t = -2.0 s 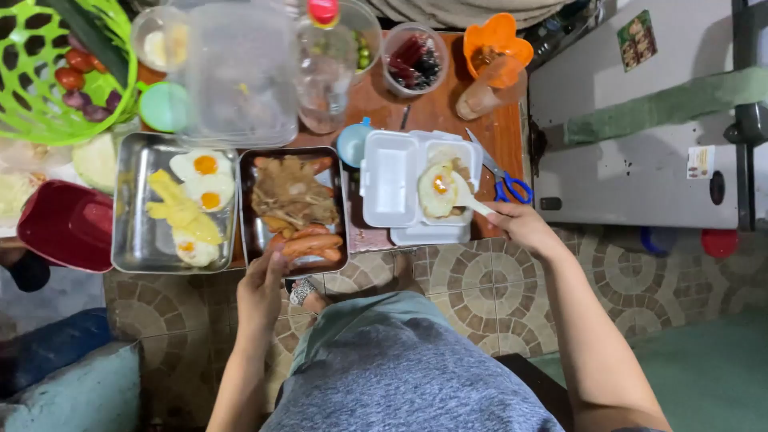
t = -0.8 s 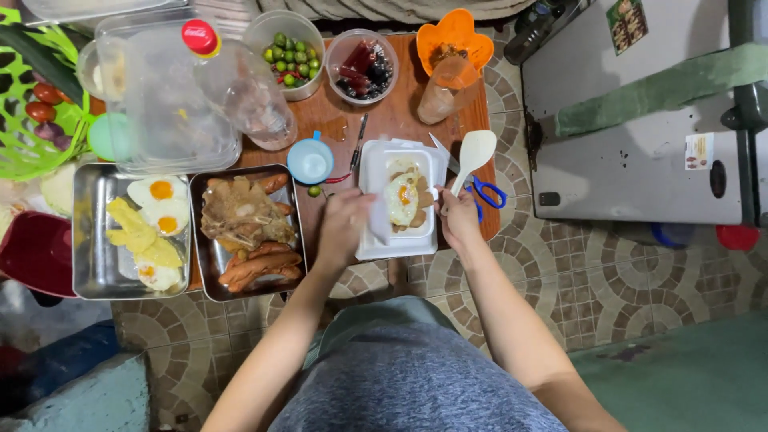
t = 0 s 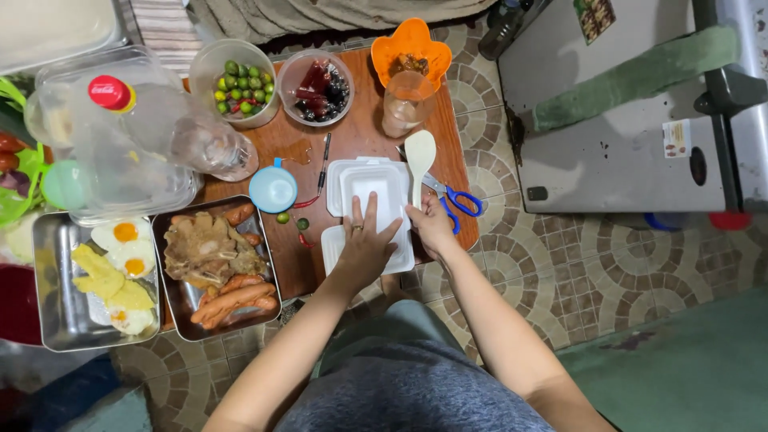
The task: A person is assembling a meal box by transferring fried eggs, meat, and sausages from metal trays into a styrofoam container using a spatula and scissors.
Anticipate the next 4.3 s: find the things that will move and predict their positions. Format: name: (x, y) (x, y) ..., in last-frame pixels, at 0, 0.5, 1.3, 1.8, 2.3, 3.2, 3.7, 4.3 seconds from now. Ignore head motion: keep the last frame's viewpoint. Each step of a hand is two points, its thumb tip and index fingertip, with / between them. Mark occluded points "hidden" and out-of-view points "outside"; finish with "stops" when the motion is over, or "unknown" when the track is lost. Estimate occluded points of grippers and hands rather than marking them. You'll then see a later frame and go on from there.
white plastic rice spatula: (419, 161) (424, 165) (429, 176) (423, 171) (420, 167) (412, 172) (501, 192) (711, 206)
white styrofoam clamshell box: (373, 206) (378, 208) (375, 212) (371, 211) (369, 211) (367, 213) (408, 224) (625, 208)
left hand: (395, 246)/(401, 221) (399, 247)/(402, 223) (397, 249)/(401, 227) (396, 250)/(400, 227) (395, 250)/(399, 227) (369, 220)/(329, 208) (408, 221)/(368, 205) (657, 202)/(606, 173)
right hand: (404, 203)/(413, 198) (411, 212)/(416, 201) (409, 210)/(417, 206) (403, 213)/(412, 206) (400, 214)/(409, 204) (396, 209)/(401, 210) (452, 225)/(455, 223) (650, 230)/(656, 235)

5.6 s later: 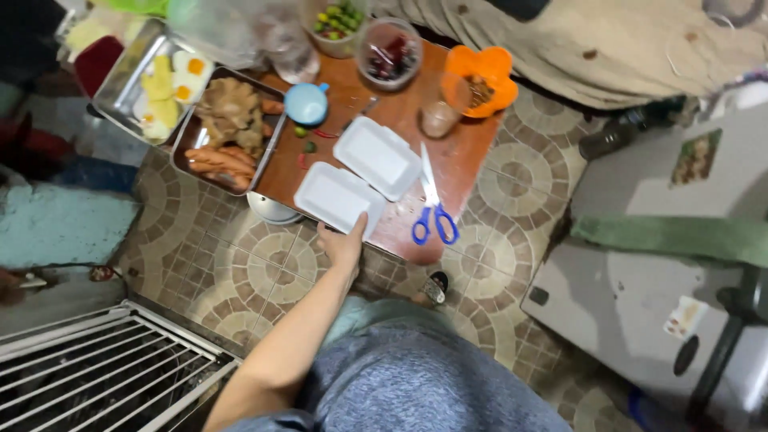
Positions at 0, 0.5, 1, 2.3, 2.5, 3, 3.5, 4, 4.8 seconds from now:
white plastic rice spatula: hidden (337, 176) (275, 136) (291, 103) (298, 106) (213, 142) (226, 174) (213, 139) (232, 102)
white styrofoam clamshell box: (340, 200) (325, 200) (313, 189) (288, 176) (278, 173) (279, 174) (277, 174) (275, 174) (285, 174)
left hand: (369, 216)/(324, 225) (336, 212)/(295, 190) (318, 219)/(286, 180) (258, 190)/(263, 173) (256, 193)/(252, 171) (261, 191)/(256, 174) (259, 191)/(255, 175) (257, 192)/(253, 175) (275, 204)/(268, 170)
right hand: outside/(762, 357) (409, 236)/(406, 236) (343, 206)/(344, 199) (389, 184)/(408, 162) (396, 181)/(411, 165) (327, 213)/(318, 194) (325, 246)/(317, 223) (333, 209)/(326, 192) (379, 186)/(380, 167)

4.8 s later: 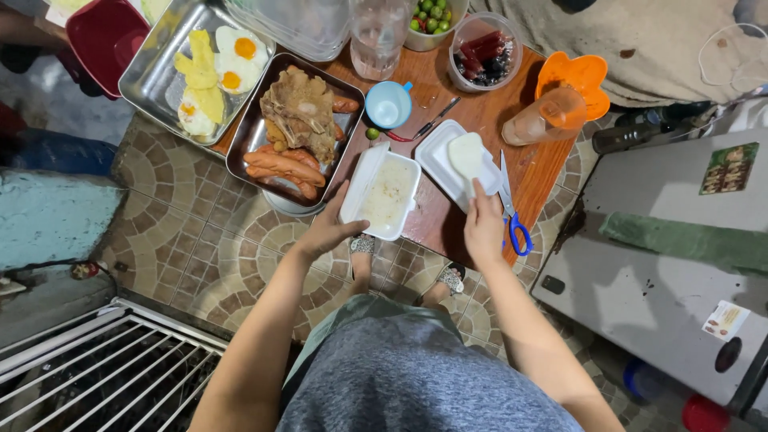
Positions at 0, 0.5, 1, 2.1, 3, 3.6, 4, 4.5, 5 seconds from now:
white plastic rice spatula: (469, 162) (451, 185) stops
blue-handled scissors: (509, 211) (509, 211) (505, 212) (375, 122) (352, 106) (469, 123) (450, 184) (473, 174) (450, 216)
brown fried meat slice: hidden hidden hidden (292, 95) (277, 95) (356, 114) (380, 210) (376, 191) (376, 191)
left hand: (376, 227)/(351, 182) (379, 221)/(350, 173) (380, 219)/(349, 175) (384, 245)/(370, 198) (381, 240)/(364, 193) (326, 191)/(320, 178) (320, 184)/(317, 179) (324, 189)/(315, 181) (327, 191)/(323, 177)
right hand: (473, 203)/(473, 182) (496, 203)/(503, 192) (496, 246)/(517, 238) (424, 158)/(420, 122) (403, 139)/(403, 112) (542, 137)/(527, 117) (500, 175)/(489, 168) (489, 182)/(492, 179) (473, 222)/(469, 220)

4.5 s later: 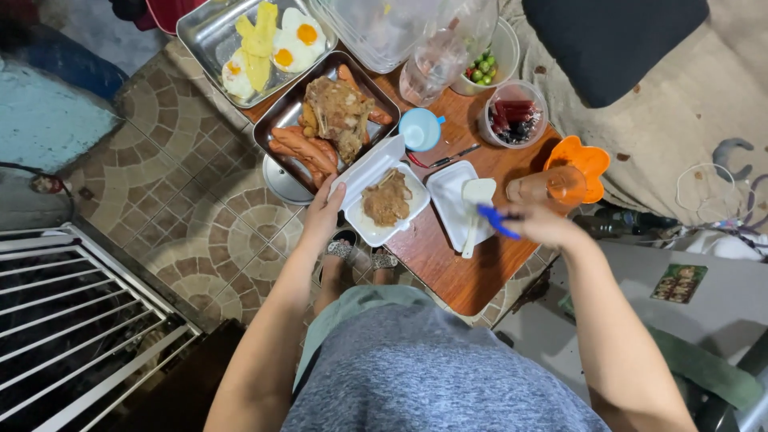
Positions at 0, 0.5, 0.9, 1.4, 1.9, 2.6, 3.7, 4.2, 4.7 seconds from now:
blue-handled scissors: (486, 212) (449, 241) (439, 227) (451, 265) (425, 248) (426, 278) (399, 281) (396, 263) (404, 270)
left hand: (342, 182)/(334, 172) (345, 185)/(342, 172) (347, 187)/(343, 173) (346, 187)/(342, 173) (346, 188)/(342, 174) (349, 189)/(345, 174) stops
right hand: (490, 226)/(492, 223) (463, 257)/(458, 254) (460, 246)/(454, 239) (469, 284)/(465, 282) (442, 265)/(436, 262) (441, 295)/(440, 302) (403, 298)/(401, 302) (405, 280)/(398, 286) (412, 291)/(407, 295)

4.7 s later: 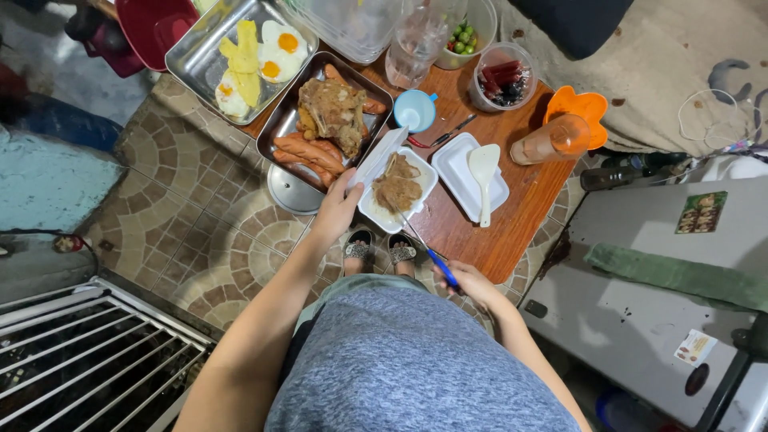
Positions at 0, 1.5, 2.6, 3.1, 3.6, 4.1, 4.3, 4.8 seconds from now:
white plastic rice spatula: (484, 176) (480, 175) (268, 104) (252, 88) (250, 105) (221, 86) (212, 77) (210, 71)
blue-handled scissors: (428, 251) (520, 219) stops
sunny-side-up fried egg: (230, 97) (230, 97) (230, 97) (230, 97) (230, 97) (230, 97) (214, 70) (214, 57)
left hand: (362, 185)/(355, 171) (350, 186)/(330, 174) (136, 254)/(131, 259) (117, 209)/(115, 213) (97, 79)/(104, 81) (177, 60)/(190, 52) (173, 60)/(189, 52) (136, 51)/(142, 34)
right hand: (440, 269)/(436, 274) (480, 211)/(494, 207) (297, 140)/(300, 128) (276, 120)/(273, 106) (265, 120)/(273, 120) (242, 106)/(254, 107) (232, 99)/(240, 99) (231, 98)/(239, 92)

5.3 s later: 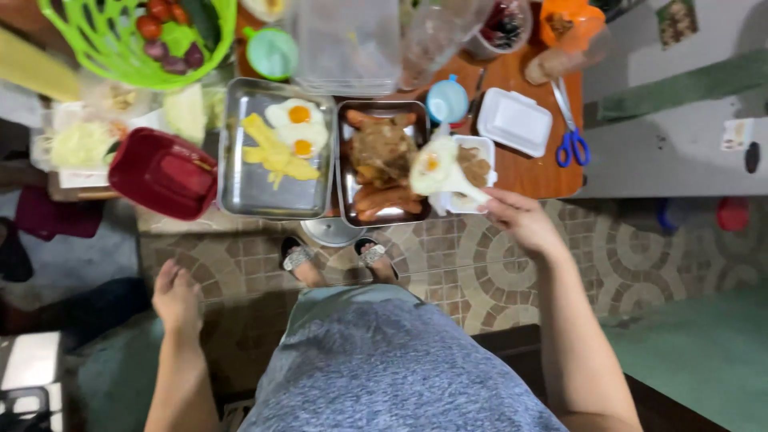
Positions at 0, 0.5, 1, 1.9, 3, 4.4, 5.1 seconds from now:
white plastic rice spatula: (456, 180) (498, 178) (502, 172) (298, 194) (315, 197) stops
sunny-side-up fried egg: (433, 166) (473, 174) (474, 175) (473, 177) (473, 177) hidden hidden
left hand: (184, 269)/(171, 260) (217, 278)/(203, 271) (232, 281)/(219, 272) (174, 280)/(164, 267) (508, 195)/(482, 170) (510, 210)/(490, 182) (508, 219)/(489, 182)
right hand: (485, 200)/(480, 187) (524, 183)/(518, 177) (529, 165)/(522, 160) (312, 203)/(321, 213) (494, 169)/(481, 176) (487, 182)/(482, 178) (489, 184)/(480, 181)

